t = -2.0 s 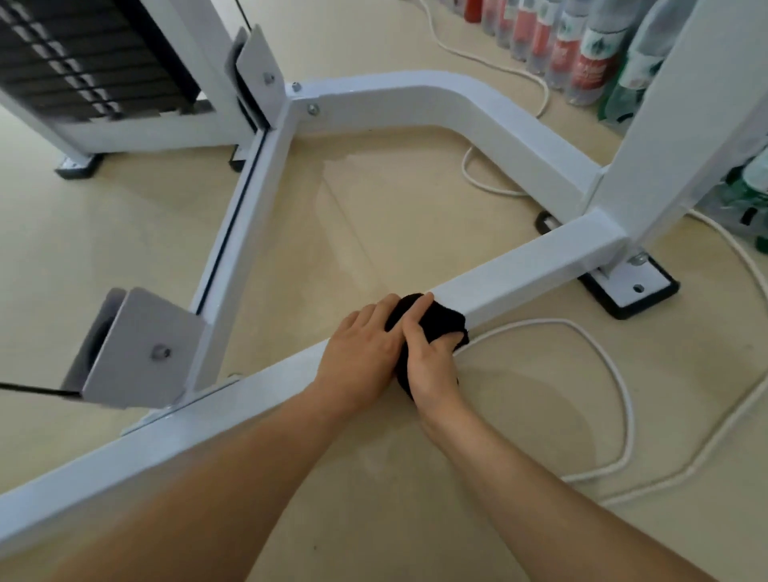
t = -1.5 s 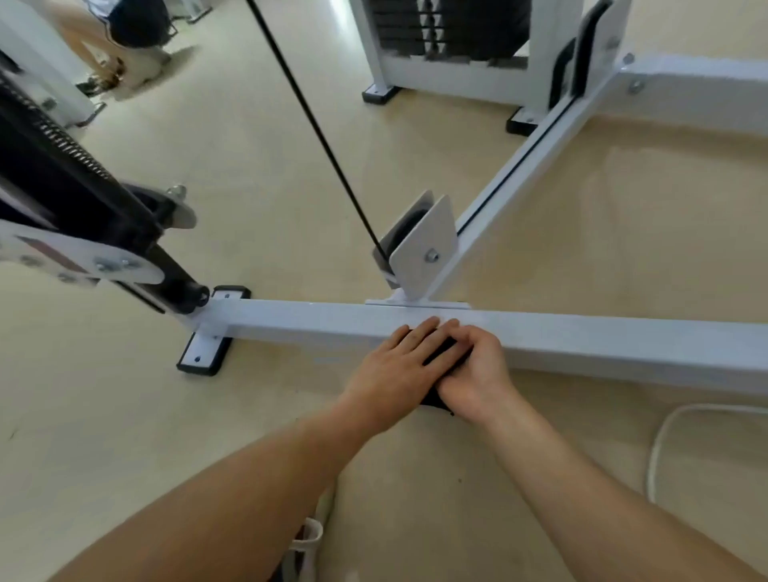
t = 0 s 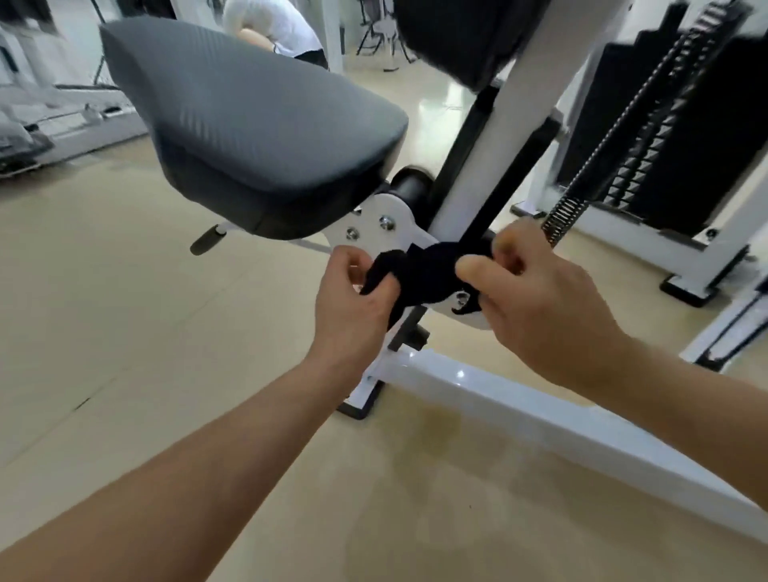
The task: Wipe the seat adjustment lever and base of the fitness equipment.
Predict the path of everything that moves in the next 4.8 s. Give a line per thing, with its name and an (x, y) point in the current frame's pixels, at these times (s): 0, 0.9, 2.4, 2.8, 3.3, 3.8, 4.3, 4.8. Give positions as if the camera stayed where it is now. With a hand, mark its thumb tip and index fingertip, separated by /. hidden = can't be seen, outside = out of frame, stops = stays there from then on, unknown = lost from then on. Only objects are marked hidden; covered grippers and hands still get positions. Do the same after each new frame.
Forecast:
black cleaning cloth: (426, 274) (359, 245) outside outside outside (511, 124) (466, 211) (409, 262)
left hand: (392, 275)/(376, 275) (339, 266)/(338, 275) outside outside outside (525, 210)/(484, 135) (453, 244)/(446, 262) (398, 302)/(386, 296)
right hand: (492, 275)/(476, 267) (394, 239)/(383, 234) outside outside unknown

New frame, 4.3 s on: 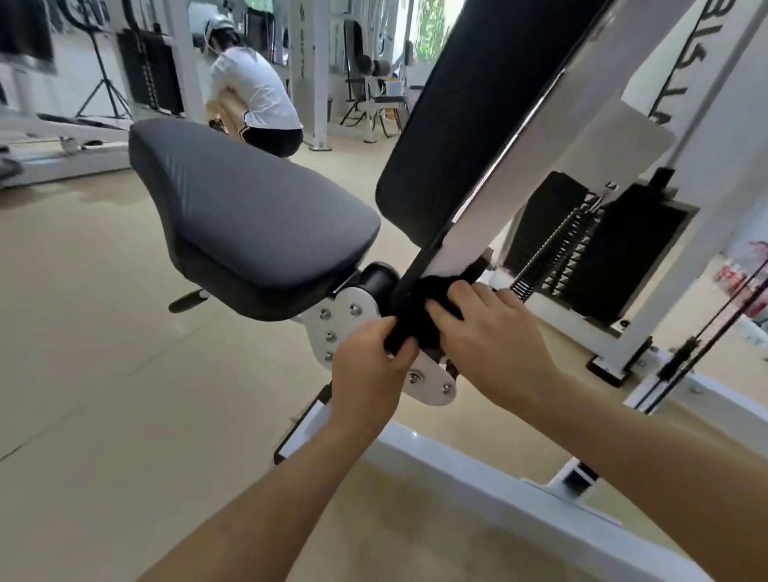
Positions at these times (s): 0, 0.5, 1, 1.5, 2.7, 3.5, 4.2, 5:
black cleaning cloth: (420, 312) (372, 344) (383, 349) (427, 391) (339, 391) (382, 432) (317, 443) (334, 450)
left hand: (408, 336)/(402, 351) (360, 377)/(350, 372) (366, 369)/(360, 351) (416, 429)/(424, 408) (325, 411)/(331, 408) (358, 462)/(368, 433) (292, 483)/(297, 468) (315, 438)/(320, 430)
right hand: (451, 320)/(438, 301) (385, 355)/(384, 354) (413, 349)/(409, 360) (441, 383)/(443, 398) (360, 405)/(355, 391) (378, 482)/(390, 448) (309, 472)/(319, 444) (351, 470)/(346, 448)

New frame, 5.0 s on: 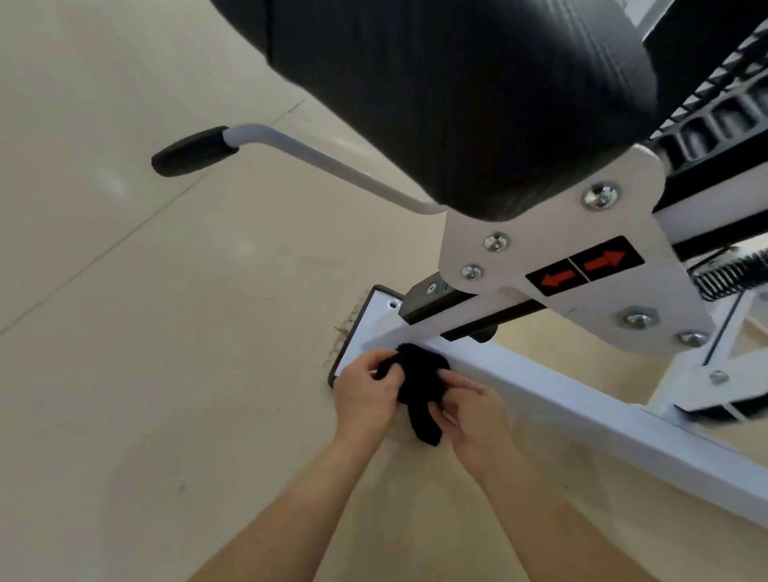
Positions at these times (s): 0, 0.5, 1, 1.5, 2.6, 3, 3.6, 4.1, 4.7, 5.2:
black cleaning cloth: (419, 379) (431, 351) (457, 340) (434, 338) (477, 393) (481, 389) (524, 396) (421, 385) (394, 399) (381, 473)
left hand: (394, 365)/(400, 355) (428, 335)/(437, 337) (464, 352)/(469, 325) (422, 370)/(435, 338) (457, 402)/(470, 380) (447, 405)/(458, 408) (494, 400)/(507, 368) (388, 391)/(383, 391) (362, 430)/(370, 418) (339, 449)/(366, 441)
right hand: (441, 401)/(432, 375) (441, 345)/(437, 331) (449, 362)/(431, 345) (428, 346)/(415, 342) (503, 411)/(487, 386) (497, 387)/(500, 369) (561, 375)/(551, 378) (457, 406)/(441, 375) (399, 435)/(380, 387) (378, 445)/(369, 451)

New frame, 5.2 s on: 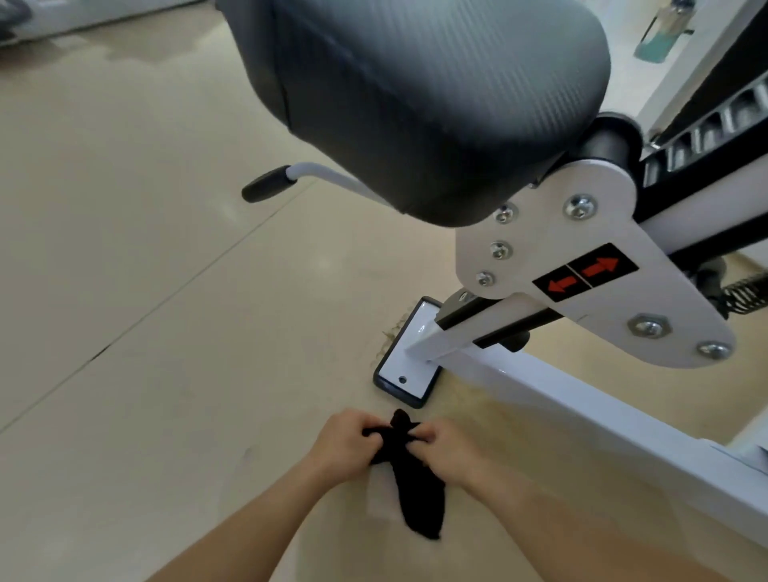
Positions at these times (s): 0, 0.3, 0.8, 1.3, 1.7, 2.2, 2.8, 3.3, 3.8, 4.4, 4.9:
black cleaning cloth: (410, 466) (359, 399) outside outside outside (112, 167) (201, 209) (231, 206) (120, 230) (288, 141) (380, 157)
left hand: (373, 437)/(399, 434) (314, 369)/(325, 376) outside unknown
right hand: (410, 439)/(402, 445) (378, 369)/(349, 372) (30, 359)/outside outside outside (157, 166)/(145, 177) (215, 212)/(219, 229) (232, 185)/(265, 189) (179, 221)/(193, 184) (290, 135)/(299, 151) (363, 196)/(401, 189)

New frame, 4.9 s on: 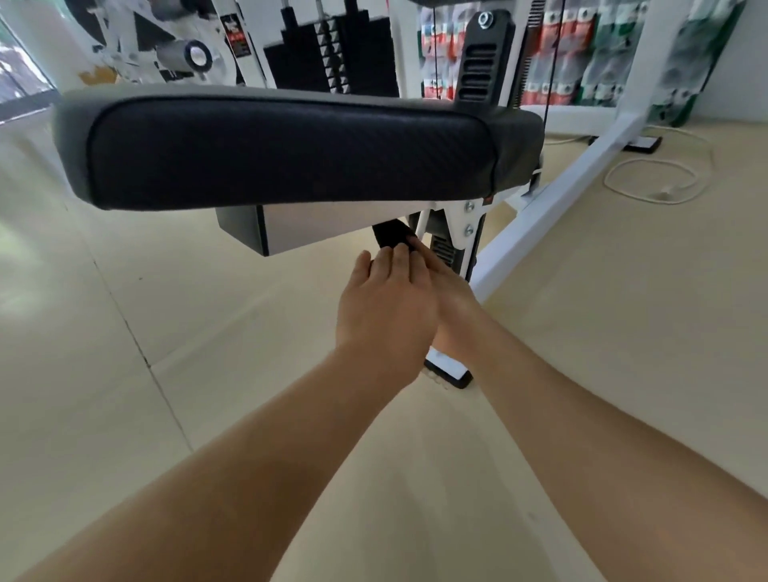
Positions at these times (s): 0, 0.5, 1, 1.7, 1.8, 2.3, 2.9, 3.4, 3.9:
black cleaning cloth: (392, 234) (439, 376) (524, 457) (480, 351) (476, 348) (479, 344) (460, 424) (435, 437) (404, 457)
left hand: (409, 319)/(410, 245) (420, 265)/(423, 247) (486, 411)/(488, 413) (462, 382)/(470, 338) (459, 373)/(464, 332) (465, 363)/(468, 332) (440, 407)/(447, 419) (401, 403)/(406, 423) (401, 429)/(398, 442)
right hand: (404, 266)/(397, 246) (425, 330)/(427, 336) (495, 408)/(494, 401) (469, 390)/(477, 341) (466, 381)/(471, 333) (471, 365)/(475, 329) (475, 393)/(458, 381) (491, 409)/(478, 394) (494, 443)/(487, 445)

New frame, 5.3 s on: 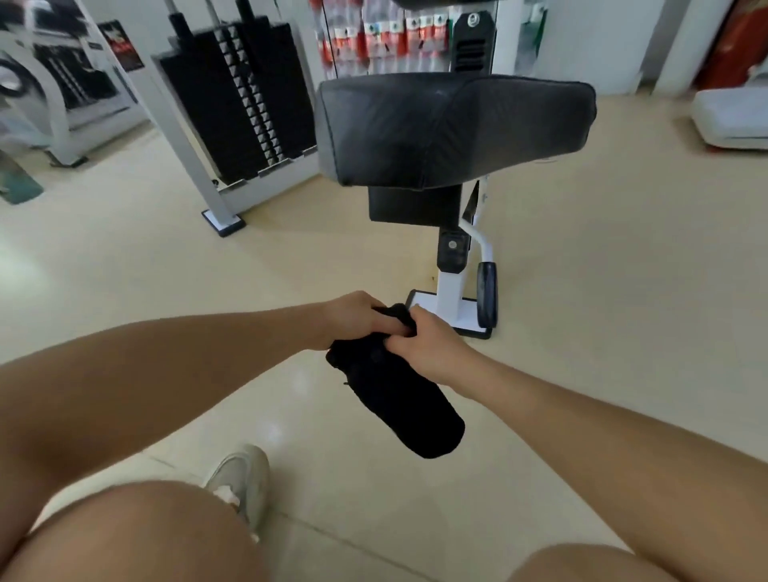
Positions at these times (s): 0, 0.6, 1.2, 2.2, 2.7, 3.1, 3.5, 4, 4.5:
black cleaning cloth: (394, 386) (358, 323) (409, 297) (416, 305) (418, 306) (417, 307) (415, 292) (406, 318) (447, 274)
left hand: (409, 333)/(396, 342) (357, 290)/(356, 285) (415, 318)/(426, 294) (396, 333)/(420, 308) (408, 326)/(425, 308) (402, 320)/(415, 315) (400, 308)/(414, 288) (399, 312)/(400, 310) (430, 283)/(438, 282)
right hand: (386, 338)/(391, 329) (364, 305)/(388, 305) (387, 328)/(406, 313) (447, 318)/(443, 320) (420, 321)/(439, 324) (407, 326)/(420, 322) (404, 317)/(431, 287) (417, 319)/(419, 312) (435, 286)/(433, 283)

